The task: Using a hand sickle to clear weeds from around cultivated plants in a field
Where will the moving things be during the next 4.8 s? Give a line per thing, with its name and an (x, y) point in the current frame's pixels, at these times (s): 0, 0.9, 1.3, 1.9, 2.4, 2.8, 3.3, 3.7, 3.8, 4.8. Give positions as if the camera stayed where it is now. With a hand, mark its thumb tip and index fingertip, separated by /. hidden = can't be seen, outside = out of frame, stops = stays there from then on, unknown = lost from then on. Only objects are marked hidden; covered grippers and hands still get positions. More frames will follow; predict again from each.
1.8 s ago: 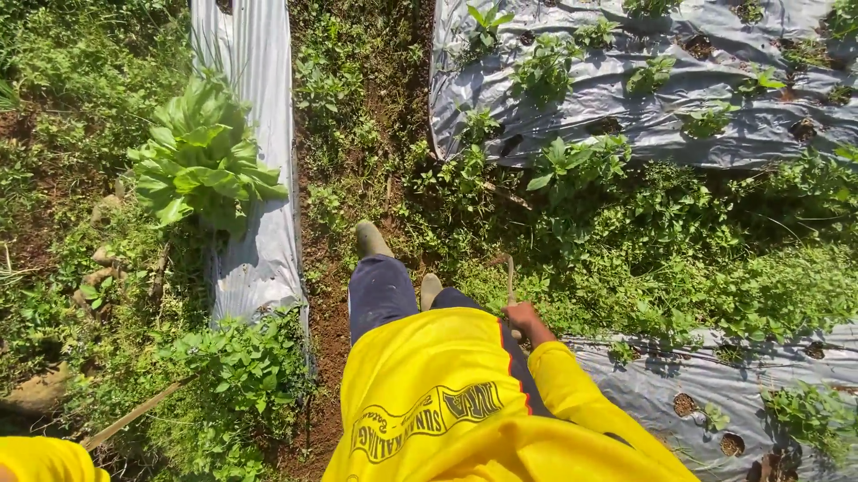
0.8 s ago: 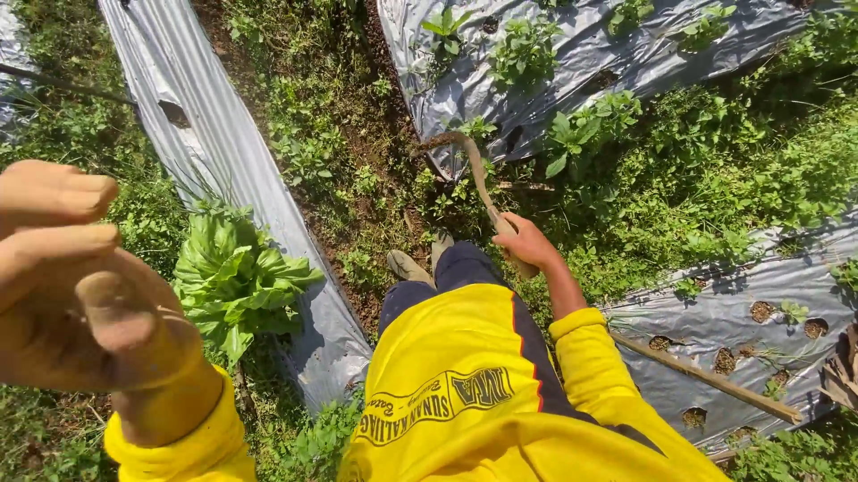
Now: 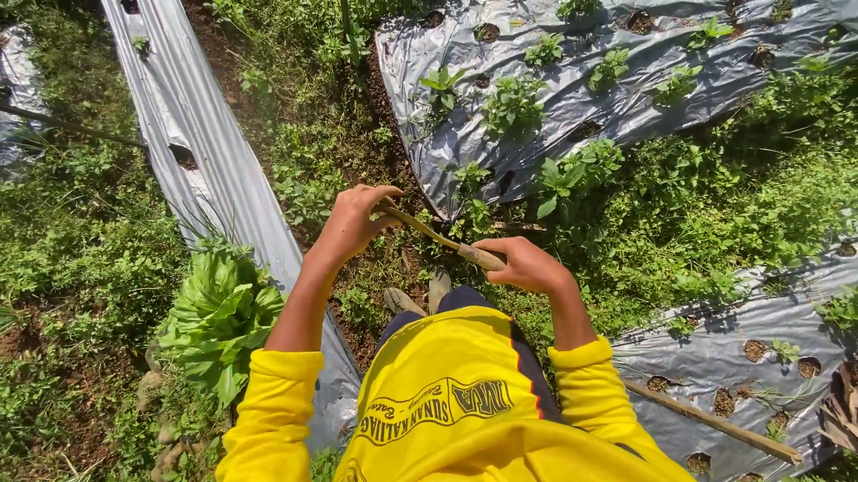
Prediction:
curved hand sickle with wooden handle: (432, 233) (424, 228) (421, 228) (430, 223) (441, 216) (451, 208) (466, 206) (461, 204) stops
left hand: (392, 224)/(397, 195) (385, 215)/(392, 190) (378, 219)/(380, 192) (379, 217)/(378, 188) (384, 215)/(380, 187) (386, 211)/(385, 180) (396, 205)/(393, 177) (391, 206)/(393, 188) (393, 208)/(396, 189) (385, 204)/(381, 182)
right hand: (491, 279)/(469, 253) (479, 269)/(473, 247) (483, 271)/(477, 253) (489, 261)/(484, 243) (501, 258)/(497, 238) (515, 253)/(509, 234) stops

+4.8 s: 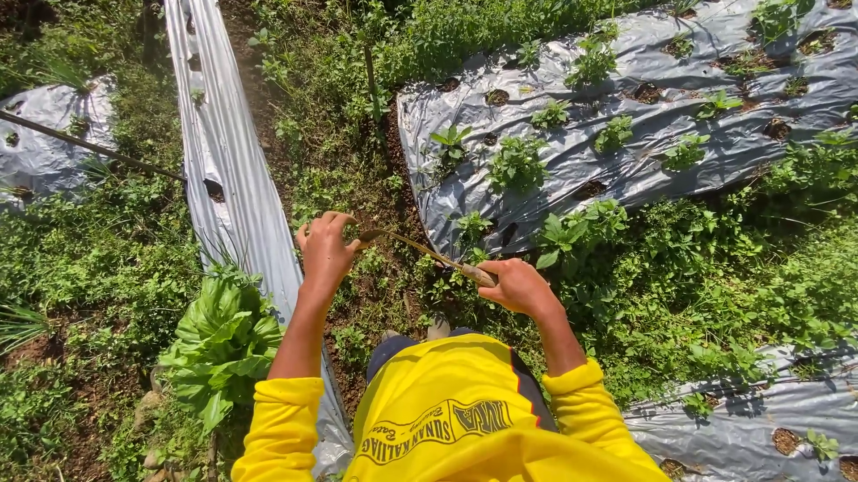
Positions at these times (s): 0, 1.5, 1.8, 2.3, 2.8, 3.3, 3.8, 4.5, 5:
curved hand sickle with wooden handle: (424, 249) (507, 326) (470, 410) (314, 441) (332, 442) (347, 444) (398, 444) (432, 448) (457, 443)
left hand: (357, 241)/(355, 221) (344, 280)/(327, 289) (375, 234)/(356, 246) (379, 238)/(372, 230) (424, 322)/(426, 335) (425, 395)/(424, 395) (466, 405)/(462, 400) (470, 424)/(470, 421) (489, 438)/(491, 445)
right hand: (477, 294)/(477, 277) (488, 354)/(493, 368) (429, 401)/(430, 417) (310, 405)/(300, 406) (324, 421)/(317, 416) (325, 410)/(329, 411) (400, 417)/(397, 407) (437, 415)/(433, 425) (458, 413)/(449, 416)

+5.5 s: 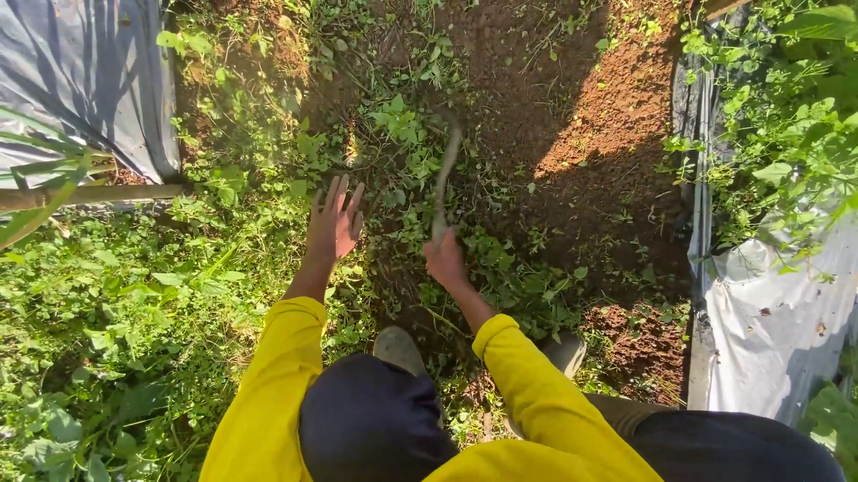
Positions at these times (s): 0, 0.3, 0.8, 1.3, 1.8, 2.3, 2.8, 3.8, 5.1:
curved hand sickle with wooden handle: (442, 179) (451, 196) (427, 179) (476, 153) (513, 155) (457, 207) (465, 191) (536, 161) (486, 219)
left hand: (360, 214)/(361, 185) (356, 223)/(358, 194) (355, 213)/(359, 191) (356, 209)/(360, 192) (352, 209)/(360, 193) (352, 208)/(355, 193) (354, 210)/(358, 193) (355, 213)/(356, 194) (376, 140)/(372, 117)
right hand: (433, 241)/(459, 226) (427, 263)/(442, 252) (415, 245)/(430, 231) (439, 225)/(462, 217) (456, 217)/(479, 208) (438, 273)/(448, 261) (446, 258)/(466, 242) (478, 221)/(505, 219) (446, 283)/(457, 280)

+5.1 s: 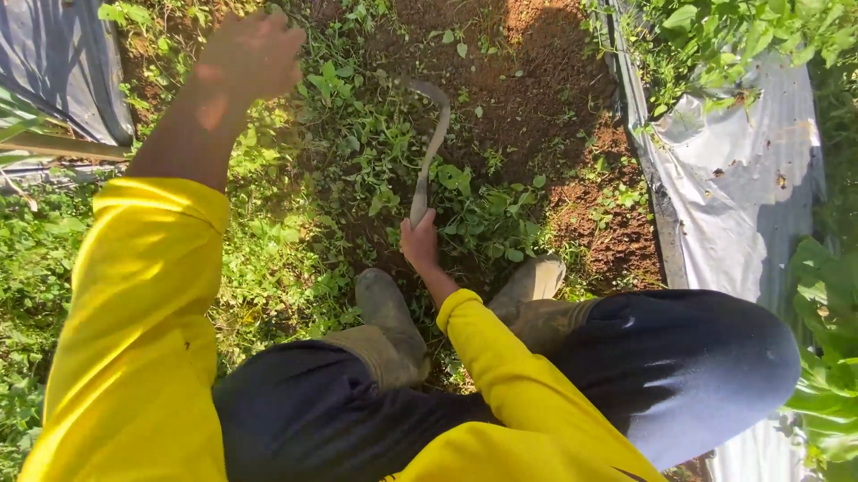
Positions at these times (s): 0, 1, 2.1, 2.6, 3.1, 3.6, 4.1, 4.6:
curved hand sickle with wooden handle: (433, 150) (451, 149) (495, 109) (431, 147) (418, 168) (417, 156) (475, 117) (432, 159)
left hand: (299, 67)/(295, 50) (408, 89)/(394, 74) (367, 103)/(370, 97) (387, 115)/(362, 110) (369, 121)/(360, 133) (366, 123)/(362, 130) (361, 127)/(360, 128) (375, 127)/(376, 110)
right hand: (407, 220)/(418, 217) (435, 212)/(451, 204) (442, 174)/(463, 173) (423, 208)/(440, 202) (410, 228)/(430, 217) (407, 216)/(428, 205) (426, 186)/(448, 181) (420, 225)/(439, 215)

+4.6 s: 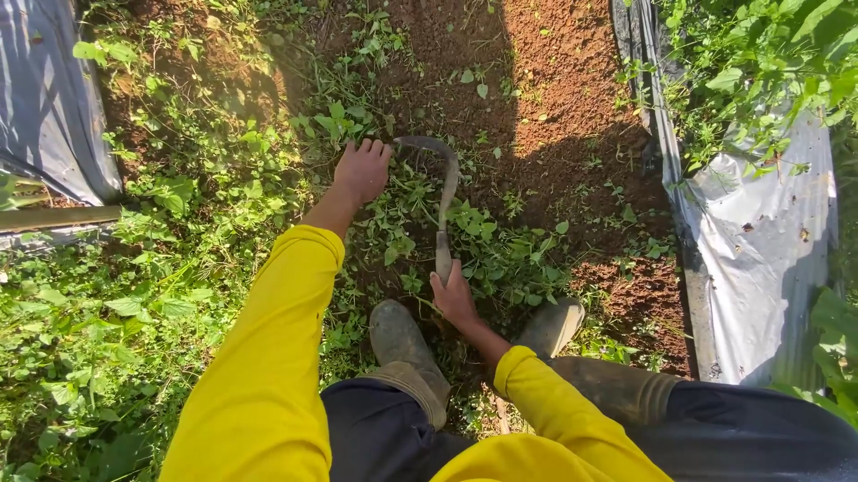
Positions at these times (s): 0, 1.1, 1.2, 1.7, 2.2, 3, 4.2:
curved hand sickle with wooden handle: (446, 201) (440, 219) (444, 218) (422, 183) (483, 156) (417, 202) (476, 135)
left hand: (386, 167)/(386, 149) (386, 178)/(404, 156) (388, 182)/(401, 160) (387, 179)/(393, 154) (380, 178)/(381, 150) (381, 175)/(380, 148) (376, 169)/(355, 140)
right hand: (436, 272)/(453, 258) (435, 284)/(452, 269) (443, 286)/(461, 271) (420, 248)/(439, 232) (441, 228)/(463, 220) (417, 266)/(435, 250) (432, 212)/(461, 203)

